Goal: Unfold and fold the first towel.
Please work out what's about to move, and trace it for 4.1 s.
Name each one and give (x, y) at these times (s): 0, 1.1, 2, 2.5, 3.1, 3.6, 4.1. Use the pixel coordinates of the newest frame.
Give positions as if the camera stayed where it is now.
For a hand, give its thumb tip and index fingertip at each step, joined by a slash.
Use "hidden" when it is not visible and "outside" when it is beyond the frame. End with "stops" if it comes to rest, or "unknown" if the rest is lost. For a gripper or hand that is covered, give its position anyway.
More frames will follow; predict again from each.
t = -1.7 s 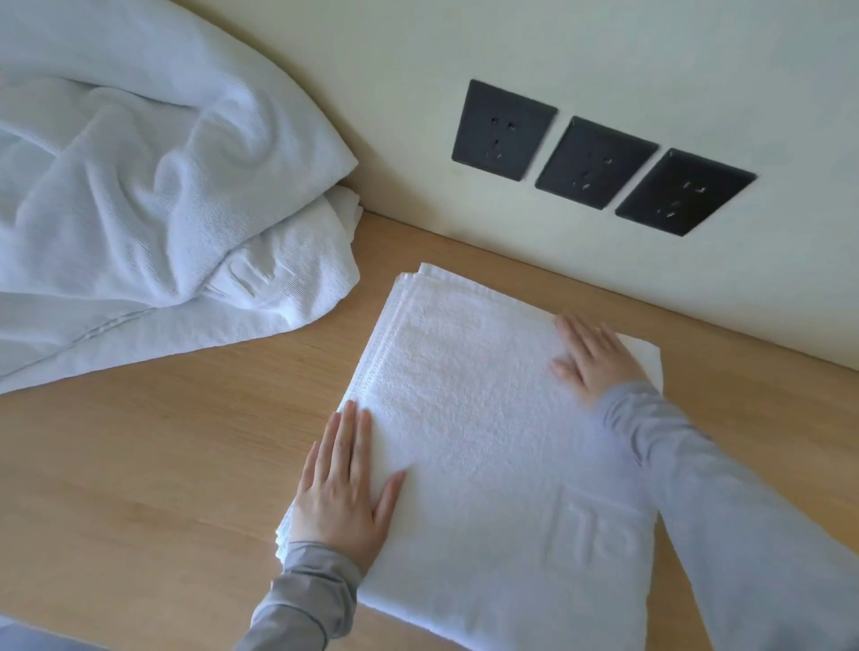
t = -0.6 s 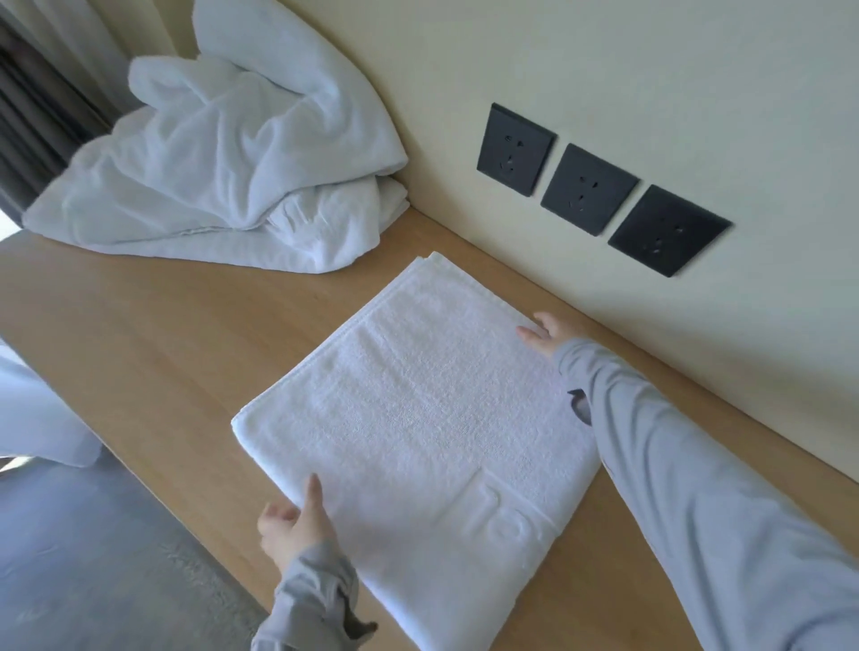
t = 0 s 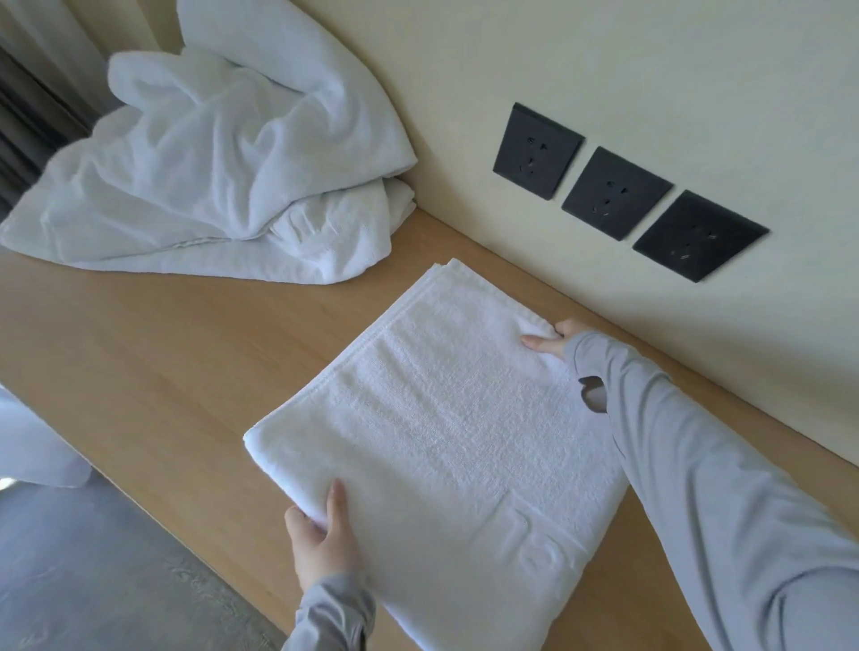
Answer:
white towel with embossed lettering: (446, 443) (535, 506) (568, 546) (588, 457) (562, 448) (581, 442) (581, 442)
left hand: (334, 479)/(332, 509) (488, 500)/(491, 423) (413, 533)/(436, 495) (519, 333)/(498, 311) (496, 317)/(467, 325) (623, 404)/(586, 382) (545, 376)/(522, 354)
right hand: (518, 334)/(547, 332) (561, 579)/(585, 536) outside (743, 469)/(767, 464) (706, 448)/(730, 465) (740, 439)/(773, 427) (684, 474)/(711, 437)

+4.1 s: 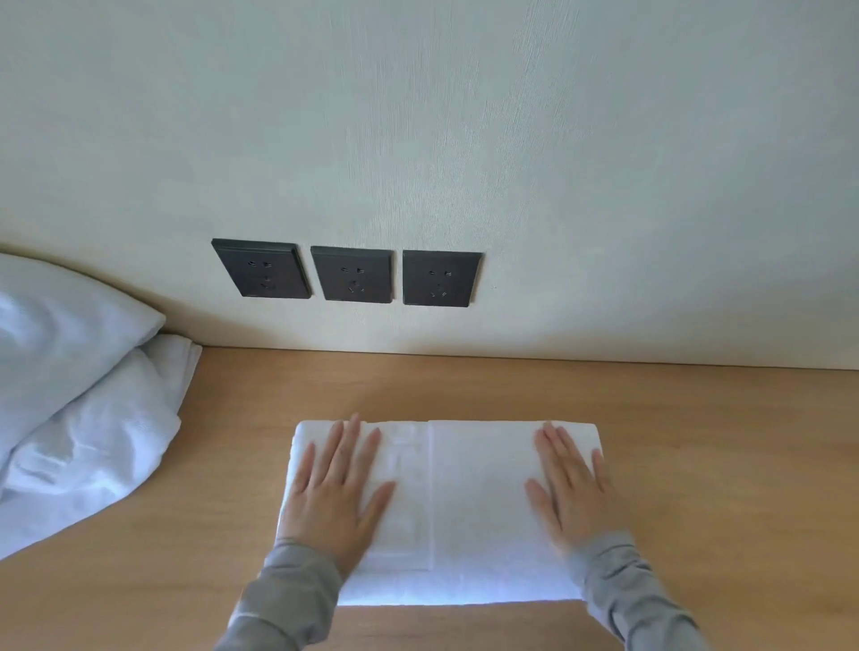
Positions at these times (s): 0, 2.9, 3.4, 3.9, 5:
white towel with embossed lettering: (446, 513) hidden outside outside outside

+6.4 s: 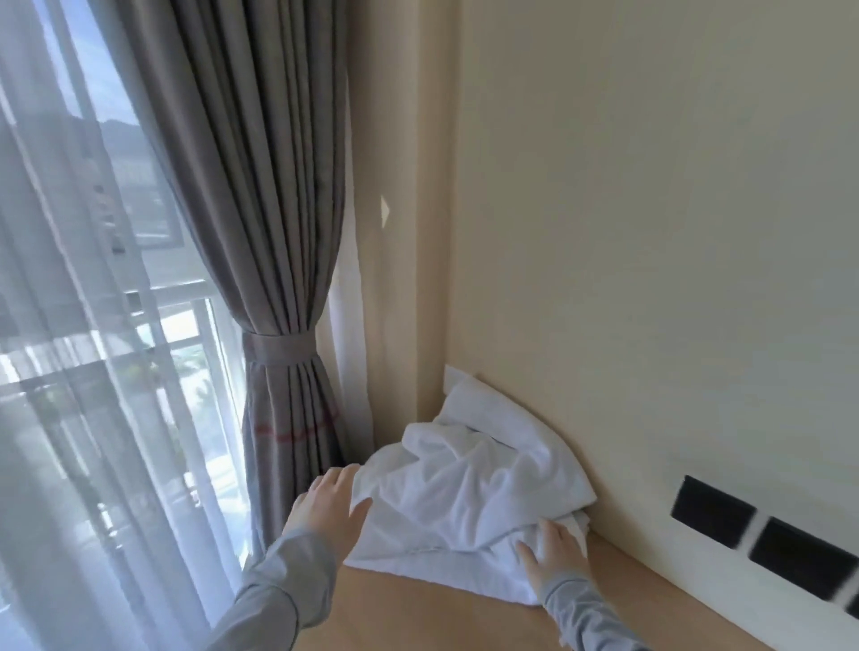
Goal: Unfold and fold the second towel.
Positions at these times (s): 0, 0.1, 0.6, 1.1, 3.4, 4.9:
plain white towel: (476, 470) (476, 470) (474, 465) (474, 472) outside outside
left hand: (368, 489)/(358, 454) (376, 470)/(366, 442) (413, 423)/(400, 425) (440, 424)/(437, 428) outside outside
right hand: (516, 533)/(535, 512) (512, 519)/(531, 501) (527, 509)/(530, 521) (526, 479)/(539, 494) outside outside

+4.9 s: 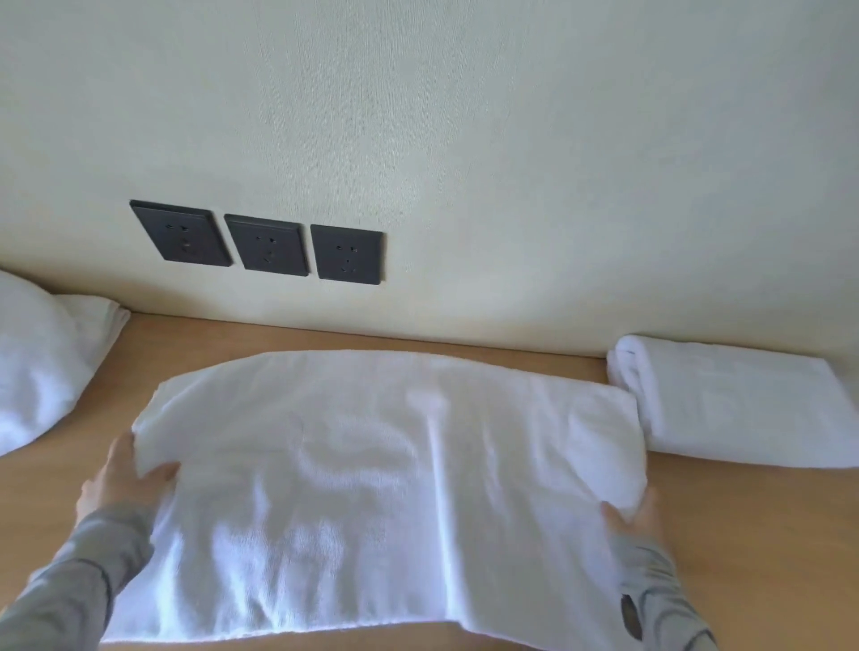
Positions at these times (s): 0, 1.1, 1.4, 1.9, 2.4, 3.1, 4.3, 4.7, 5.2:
plain white towel: (389, 490) (330, 506) (290, 520) (313, 514) (288, 519) (259, 536) (305, 540) (292, 531) (274, 538)
left hand: (173, 469)/(137, 445) (118, 498)/(130, 514) (81, 547)/(104, 535) (105, 580)/(99, 569) (73, 578)/(59, 582) (69, 576)/(77, 554) (90, 596)/(86, 601) (87, 578)/(82, 588) (66, 583)/(76, 585)
right hand: (601, 508)/(628, 491) outside/(93, 567) (61, 598)/(100, 567) (110, 579)/(111, 586) (173, 499)/(167, 508) (49, 575)/(56, 579) (187, 422)/(193, 426) (102, 569)/(96, 575) (53, 571)/(71, 571)

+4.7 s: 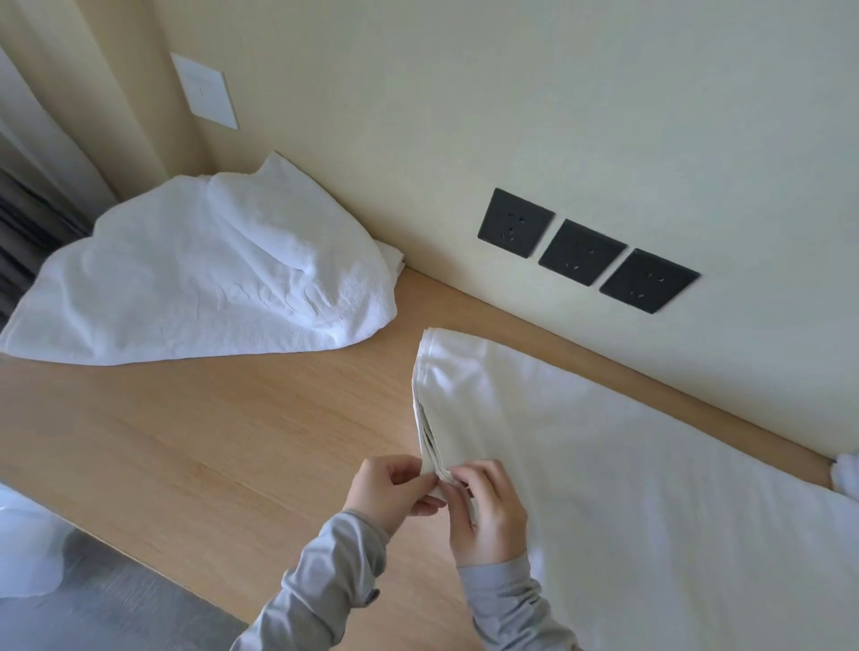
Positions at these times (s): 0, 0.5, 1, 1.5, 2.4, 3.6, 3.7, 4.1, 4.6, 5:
plain white towel: (638, 517) (635, 518) (632, 513) (624, 510) (617, 502) (482, 457) (478, 457) (486, 447) (495, 454) (512, 434)
left hand: (434, 478)/(443, 485) (423, 475)/(439, 481) (421, 484)/(436, 484) (407, 490)/(428, 484) (412, 487)/(411, 499) (398, 496)/(392, 502) (391, 501)/(386, 506) (370, 511)/(364, 513) (357, 513)/(365, 503) (327, 417)/(335, 411)
right hand: (453, 477)/(449, 479) (447, 467)/(443, 471) (436, 480)/(429, 478) (451, 468)/(442, 475) (446, 495)/(425, 485) (458, 350)/(425, 345) (448, 333)/(426, 330) (459, 319)/(447, 320) (465, 328)/(457, 327) (514, 274)/(507, 268)

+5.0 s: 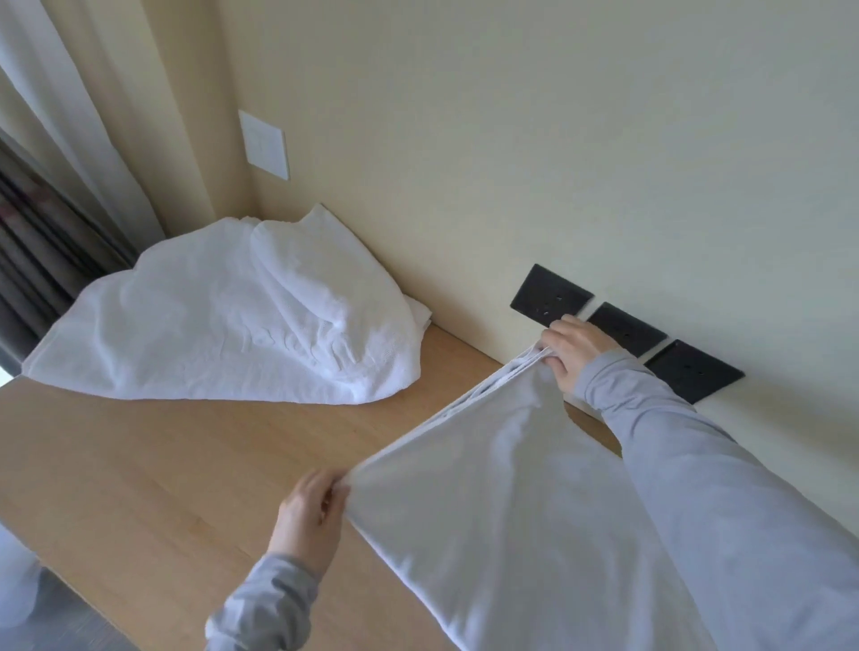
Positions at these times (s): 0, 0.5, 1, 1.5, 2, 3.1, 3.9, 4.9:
plain white towel: (537, 530) (582, 469) hidden hidden hidden outside (468, 561) (522, 553)
left hand: (340, 486)/(349, 480) (444, 204)/(453, 208) unknown
right hand: (548, 351)/(541, 342) outside unknown

